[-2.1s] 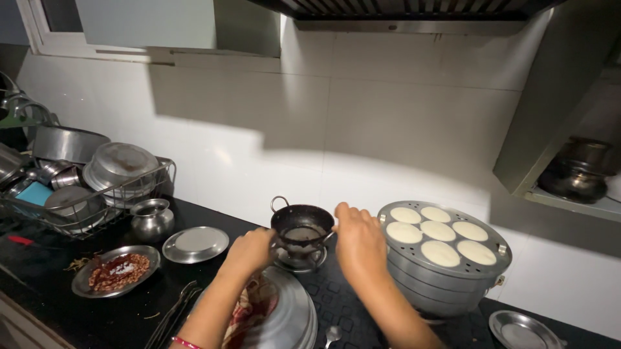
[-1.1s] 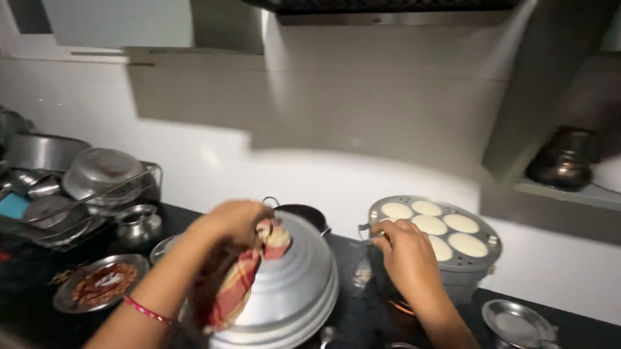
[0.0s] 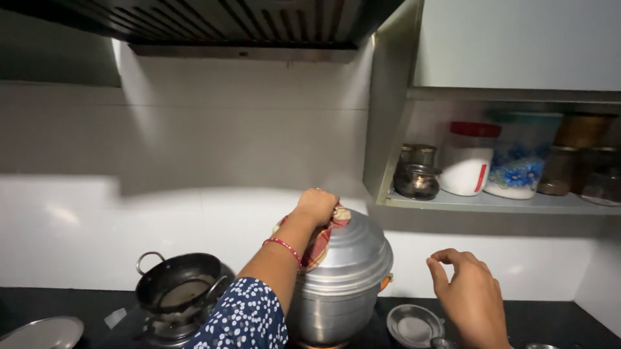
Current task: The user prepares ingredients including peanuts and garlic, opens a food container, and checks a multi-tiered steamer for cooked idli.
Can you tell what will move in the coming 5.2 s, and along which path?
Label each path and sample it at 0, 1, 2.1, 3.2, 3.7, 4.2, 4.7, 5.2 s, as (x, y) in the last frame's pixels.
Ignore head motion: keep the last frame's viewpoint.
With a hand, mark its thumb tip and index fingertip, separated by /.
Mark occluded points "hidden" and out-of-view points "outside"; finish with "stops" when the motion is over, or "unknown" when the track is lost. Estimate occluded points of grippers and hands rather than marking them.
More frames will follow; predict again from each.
domed aluminium steamer lid: (338, 250) (340, 268) hidden hidden hidden hidden hidden hidden
red and cream checked cloth: (320, 236) (332, 214) outside (51, 292) outside outside hidden hidden
left hand: (330, 210)/(333, 207) (313, 191)/(311, 166) outside outside outside outside unknown
right hand: (432, 262)/(438, 261) (407, 259)/(407, 252) outside (58, 259)/(64, 261) outside outside outside outside

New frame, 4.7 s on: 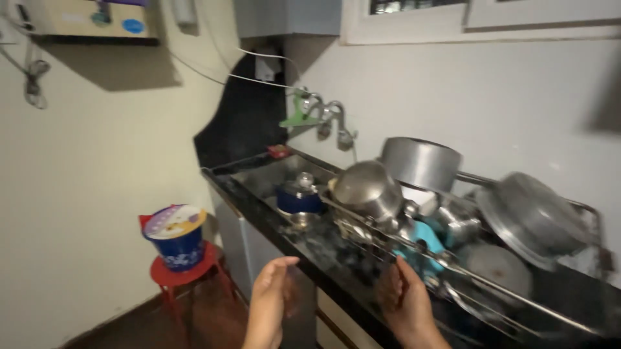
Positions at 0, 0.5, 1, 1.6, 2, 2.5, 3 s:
chrome tap handle: (323, 130) (323, 130) (323, 130) (323, 130) (323, 130) (323, 130) (350, 133)
left hand: (282, 262)/(300, 265) (222, 198)/(213, 179) (249, 159)/(253, 158) (307, 160)/(312, 163) (339, 164)/(343, 164) (345, 156)/(351, 157) (346, 159)/(348, 163)
right hand: (404, 257)/(402, 283) (318, 210)/(313, 224) (297, 164)/(295, 166) (377, 142)/(379, 144) (347, 139)/(346, 138) (332, 131)/(333, 132) (363, 147)/(367, 150)

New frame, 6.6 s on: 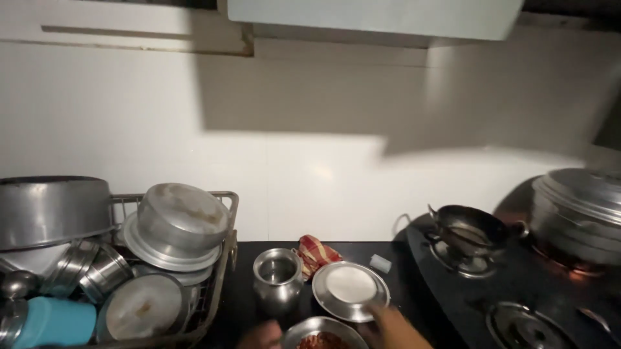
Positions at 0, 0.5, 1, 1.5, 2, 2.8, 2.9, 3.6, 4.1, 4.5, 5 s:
red and cream checked cloth: (315, 255) (310, 251) (326, 202) outside hidden hidden hidden hidden hidden hidden hidden
left hand: (268, 331)/(266, 323) (304, 210)/(293, 201) (301, 204)/(288, 219) (617, 307)/outside unknown
right hand: (352, 314)/(354, 292) (304, 257)/(318, 232) (333, 198)/(339, 192) outside unknown

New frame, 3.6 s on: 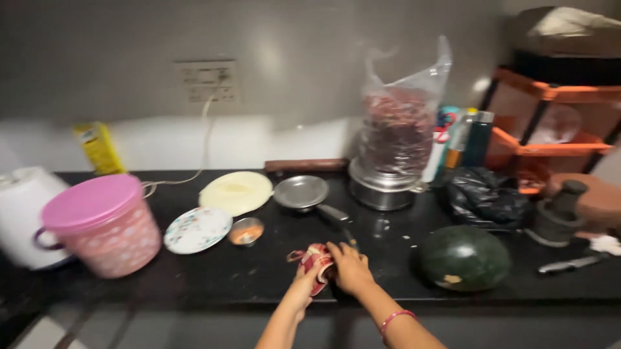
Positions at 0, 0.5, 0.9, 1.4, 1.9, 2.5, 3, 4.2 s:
red and cream checked cloth: (316, 267) hidden hidden hidden hidden (329, 267) stops
partial garlic bulb: hidden hidden hidden hidden (572, 110) (586, 123) (322, 249) (257, 215)
left hand: (316, 262)/(317, 262) (441, 221)/(439, 219) (538, 179)/(529, 174) (515, 133)/(510, 135) (519, 135)/(515, 137) (496, 152)/(487, 157) (269, 253)/(269, 270) (236, 253)/(240, 261)
right hand: (331, 272)/(327, 244) (501, 236)/(503, 232) (582, 165)/(583, 165) (520, 151)/(518, 147) (552, 124)/(545, 128) (488, 169)/(480, 157) (280, 257)/(280, 271) (262, 252)/(264, 253)

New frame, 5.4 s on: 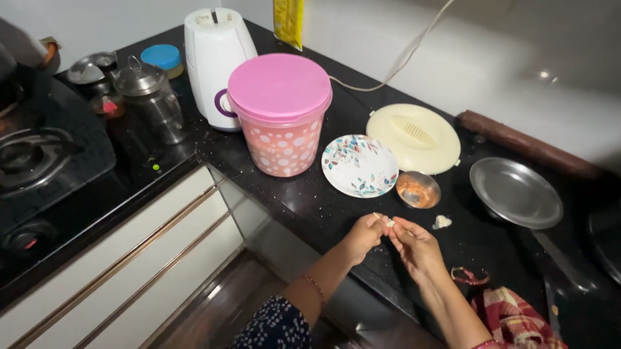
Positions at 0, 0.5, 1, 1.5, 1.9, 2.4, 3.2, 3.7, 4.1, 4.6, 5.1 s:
garlic stalk with papery skin: hidden (357, 210) (345, 215) stops
left hand: (386, 219)/(386, 229) (364, 217)/(359, 224) (375, 220)/(379, 231) (384, 217)/(388, 219) (390, 216)/(387, 224) (388, 226)/(390, 226) (389, 230)/(388, 228) (378, 219)/(378, 228) (389, 225)/(391, 226) (384, 225)/(386, 227) (385, 223)/(385, 229)
right hand: (398, 227)/(393, 220) (405, 230)/(398, 224) (388, 234)/(383, 228) (388, 221)/(391, 220) (396, 221)/(395, 221) (396, 227)/(395, 226) (394, 234)/(396, 233) (401, 226)/(395, 227) (399, 225)/(395, 225) (398, 222)/(394, 222) (395, 225)/(393, 220)

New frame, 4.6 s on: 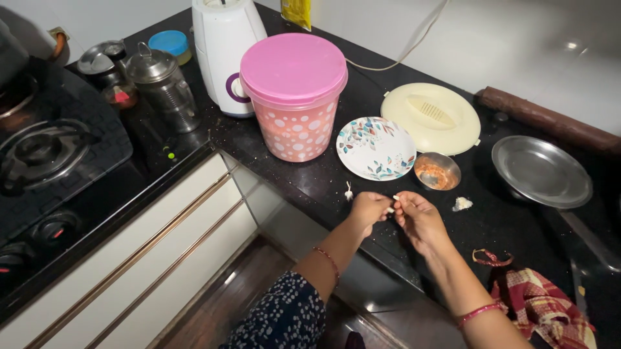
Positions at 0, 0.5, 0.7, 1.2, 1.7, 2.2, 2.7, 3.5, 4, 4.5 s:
garlic clove: (395, 200) (394, 202) (394, 198) (392, 204) (390, 202) (386, 203) (388, 201) (387, 205) (390, 202) (426, 207)
right hand: (402, 198)/(398, 197) (399, 201)/(397, 196) (399, 203)/(398, 194) (394, 206)/(395, 203) (398, 208)/(391, 202) (391, 207)/(390, 203) (391, 203)/(389, 198) (389, 205)/(390, 202) (394, 203)/(391, 200) (423, 208)/(428, 210)

